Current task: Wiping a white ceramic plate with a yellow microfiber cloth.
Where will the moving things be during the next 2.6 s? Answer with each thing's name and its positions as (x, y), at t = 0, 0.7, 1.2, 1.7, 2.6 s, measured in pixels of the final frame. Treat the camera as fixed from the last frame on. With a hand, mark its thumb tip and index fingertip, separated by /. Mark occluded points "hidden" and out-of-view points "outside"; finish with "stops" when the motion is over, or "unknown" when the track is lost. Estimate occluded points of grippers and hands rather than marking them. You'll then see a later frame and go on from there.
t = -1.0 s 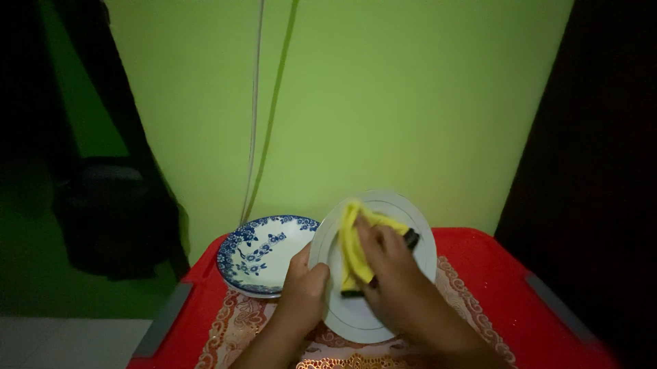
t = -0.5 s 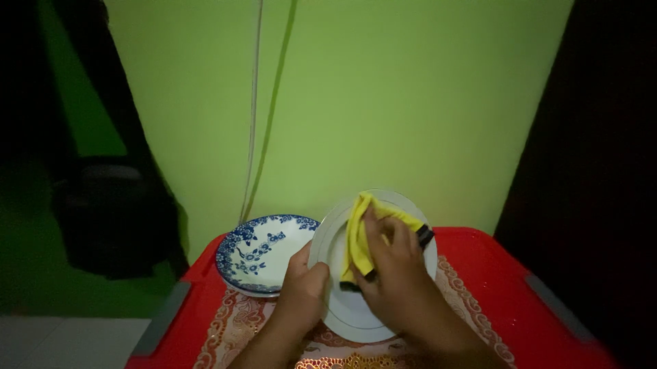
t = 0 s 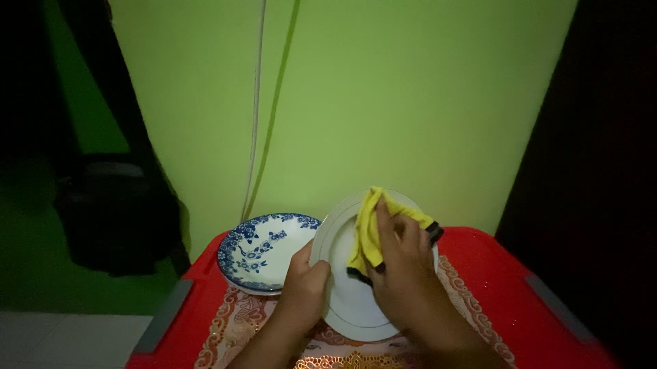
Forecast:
white ceramic plate: (374, 264) (373, 261) (381, 249) stops
yellow microfiber cloth with black trim: (389, 233) (390, 234) (392, 239) (377, 249) (391, 239)
left hand: (325, 269)/(343, 245) (326, 265)/(342, 242) (330, 255)/(341, 241) (330, 275)/(341, 247) (330, 269)/(338, 239)
right hand: (368, 267)/(379, 204) (372, 266)/(376, 209) (374, 269)/(379, 214) (361, 288)/(345, 236) (366, 270)/(368, 224)

